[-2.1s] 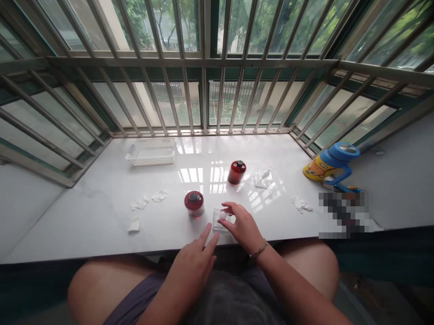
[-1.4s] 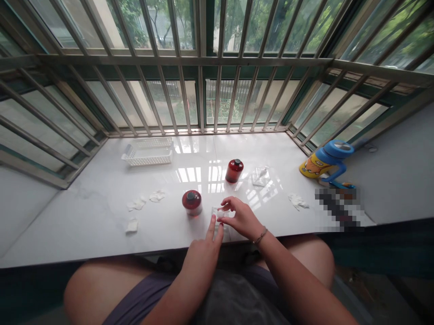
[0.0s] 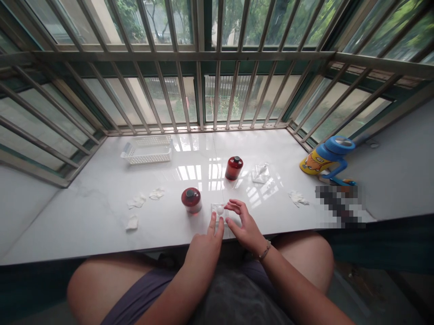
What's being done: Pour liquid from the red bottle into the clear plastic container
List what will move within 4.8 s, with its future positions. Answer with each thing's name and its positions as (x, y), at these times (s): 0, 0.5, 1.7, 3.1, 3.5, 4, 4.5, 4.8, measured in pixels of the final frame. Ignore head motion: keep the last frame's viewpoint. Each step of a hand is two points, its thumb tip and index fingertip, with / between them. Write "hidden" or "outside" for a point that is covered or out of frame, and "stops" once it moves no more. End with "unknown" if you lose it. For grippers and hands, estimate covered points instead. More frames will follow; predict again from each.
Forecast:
white pump head with tube: (220, 210) (221, 211) (221, 211) (220, 210) (226, 206) (228, 207) (247, 201) (293, 195)
right hand: (227, 219)/(231, 202) (220, 218)/(226, 201) (220, 221)/(231, 196) (220, 215)/(222, 194) (226, 209)/(233, 190) (227, 212)/(233, 192) (246, 200)/(251, 188) (288, 192)/(298, 188)

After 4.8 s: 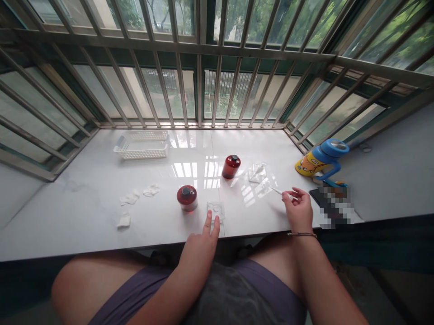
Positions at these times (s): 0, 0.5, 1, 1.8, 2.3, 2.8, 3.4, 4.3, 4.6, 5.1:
red bottle with white label: (187, 199) (187, 199) (187, 199) (186, 199) (200, 237) (200, 237) (203, 237) stops
black bottle cap: (186, 191) (186, 191) (186, 191) (186, 192) (209, 234) (209, 231) (212, 230) stops
left hand: (204, 242)/(216, 219) (208, 247)/(217, 219) (213, 237)/(217, 216) (196, 205)/(183, 193) (204, 240)/(198, 223) (201, 242)/(197, 223) (207, 244)/(200, 223) stops
right hand: (283, 192)/(293, 189) (293, 197)/(299, 194) (274, 196)/(276, 192) (210, 221)/(214, 195) (204, 244)/(208, 230) (213, 238)/(208, 225) (216, 237)/(216, 222) (216, 236)/(217, 227) (214, 238)/(218, 225) (216, 241)/(217, 220)

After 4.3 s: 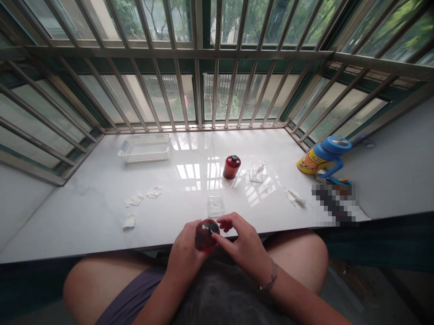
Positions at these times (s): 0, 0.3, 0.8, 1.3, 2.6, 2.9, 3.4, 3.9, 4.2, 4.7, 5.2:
black bottle cap: (214, 228) (215, 229) (215, 231) (218, 231) (220, 233) (221, 232) (221, 231) (219, 228) (219, 228) (231, 214) (258, 202)
right hand: (217, 235)/(218, 226) (215, 237)/(218, 225) (217, 239)/(218, 220) (220, 238)/(214, 224) (225, 240)/(212, 227) (218, 245)/(216, 217) (225, 237)/(218, 228) (217, 236)/(221, 238) (219, 235)/(223, 238) (233, 220)/(236, 218) (256, 200)/(258, 202)

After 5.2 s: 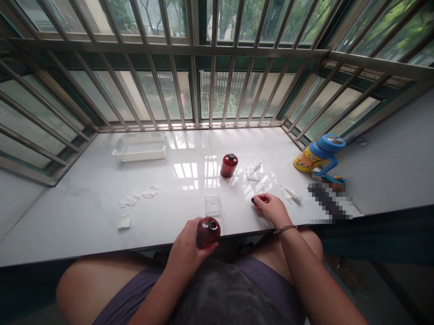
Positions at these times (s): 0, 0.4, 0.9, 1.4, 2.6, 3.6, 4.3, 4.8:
red bottle with white label: (207, 234) (207, 233) (219, 243) (224, 238) (249, 217) (241, 220) (243, 220) (246, 219)
clear square plastic container: (213, 206) (213, 206) (213, 206) (213, 206) (213, 205) (208, 230) stops
left hand: (211, 243)/(204, 221) (212, 244)/(204, 221) (230, 260)/(219, 226) (240, 260)/(220, 220) (217, 212)/(209, 197) (213, 242)/(209, 212) stops
right hand: (253, 199)/(255, 200) (260, 195)/(260, 198) (231, 224)/(215, 228) (237, 220)/(217, 224) (261, 204)/(250, 206) (254, 209)/(249, 206) (256, 209)/(252, 204) (255, 209)/(253, 203)

